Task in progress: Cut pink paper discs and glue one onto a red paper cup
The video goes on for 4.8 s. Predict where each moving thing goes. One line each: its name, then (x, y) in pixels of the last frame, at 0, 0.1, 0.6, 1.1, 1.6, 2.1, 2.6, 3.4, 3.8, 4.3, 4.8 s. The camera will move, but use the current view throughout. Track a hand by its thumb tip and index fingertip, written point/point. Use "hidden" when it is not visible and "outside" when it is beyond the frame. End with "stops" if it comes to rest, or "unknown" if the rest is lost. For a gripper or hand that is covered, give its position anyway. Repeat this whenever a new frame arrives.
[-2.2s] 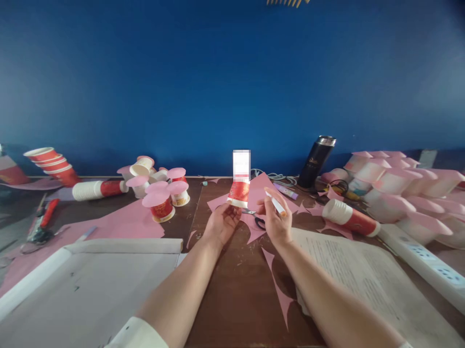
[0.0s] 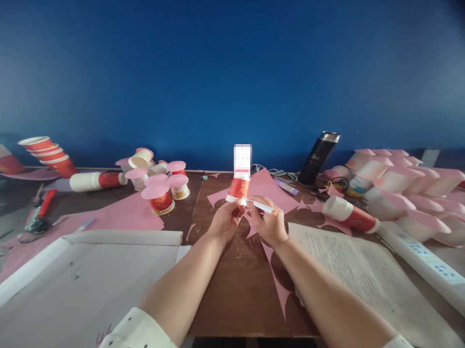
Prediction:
red paper cup: (238, 191) (238, 191) (238, 192) (238, 191) (238, 191) (238, 191) (238, 192) (237, 191) (237, 192) (238, 189) (253, 190)
white marker pen with orange end: (262, 206) (261, 206) (261, 205) (262, 205) (262, 205) (262, 205) (261, 205) (259, 206) (257, 207) (277, 198) (272, 194)
left hand: (240, 201)/(239, 199) (240, 201)/(239, 199) (240, 201)/(238, 200) (240, 201)/(238, 199) (240, 201)/(239, 199) (238, 200)/(238, 199) (236, 200)/(234, 200) (237, 201)/(235, 201) (237, 201)/(234, 201) (238, 200)/(237, 198) (249, 202)/(250, 199)
right hand: (249, 205)/(246, 199) (250, 204)/(246, 199) (250, 204)/(247, 199) (250, 204)/(247, 198) (250, 204)/(247, 198) (250, 203)/(247, 199) (249, 204)/(246, 200) (248, 205)/(245, 202) (247, 206)/(243, 205) (269, 192)/(266, 186) (264, 189)/(259, 187)

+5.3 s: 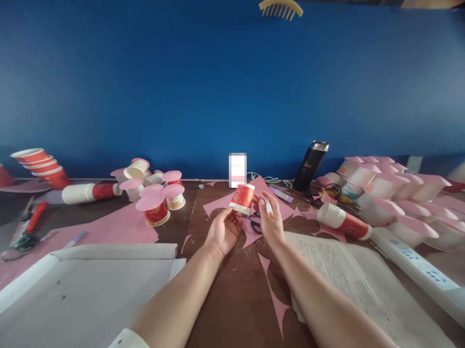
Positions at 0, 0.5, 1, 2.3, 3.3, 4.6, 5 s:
white marker pen with orange end: (267, 206) (261, 214) (254, 216) (256, 215) stops
right hand: (262, 201)/(261, 193) (250, 212)/(245, 205) (245, 215)/(240, 210) (247, 212)/(241, 207) (246, 214)/(242, 210) (245, 214)/(242, 211) (248, 211)/(244, 207)

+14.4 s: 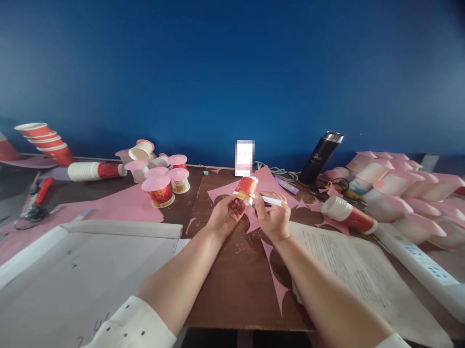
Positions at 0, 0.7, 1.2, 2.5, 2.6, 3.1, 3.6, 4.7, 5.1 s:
red paper cup: (246, 189) (247, 189) (246, 189) (246, 189) (245, 189) (245, 189) (247, 189) (256, 188) (260, 187)
left hand: (236, 196)/(236, 196) (238, 197)/(237, 196) (237, 196)/(237, 195) (236, 196)/(237, 196) (236, 195)/(236, 196) (237, 195)/(237, 195) (241, 196)/(241, 196) (242, 195)/(243, 194) (255, 202)/(255, 197)
right hand: (259, 196)/(255, 197) (257, 197)/(253, 196) (255, 198)/(252, 199) (255, 199)/(252, 203) (255, 199)/(252, 204) (255, 199)/(252, 202) (254, 199)/(251, 198) (269, 186)/(264, 183) (271, 185)/(267, 184)

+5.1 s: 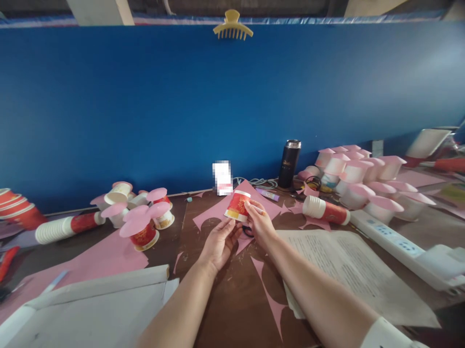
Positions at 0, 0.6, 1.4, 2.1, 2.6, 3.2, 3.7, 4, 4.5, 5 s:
red paper cup: (238, 206) (233, 208) (221, 207) stops
right hand: (247, 202)/(246, 200) (244, 204)/(241, 202) (239, 216)/(234, 209) (235, 218)/(231, 215) (235, 218)/(231, 215) (234, 219)/(229, 215) (234, 219)/(230, 216) stops

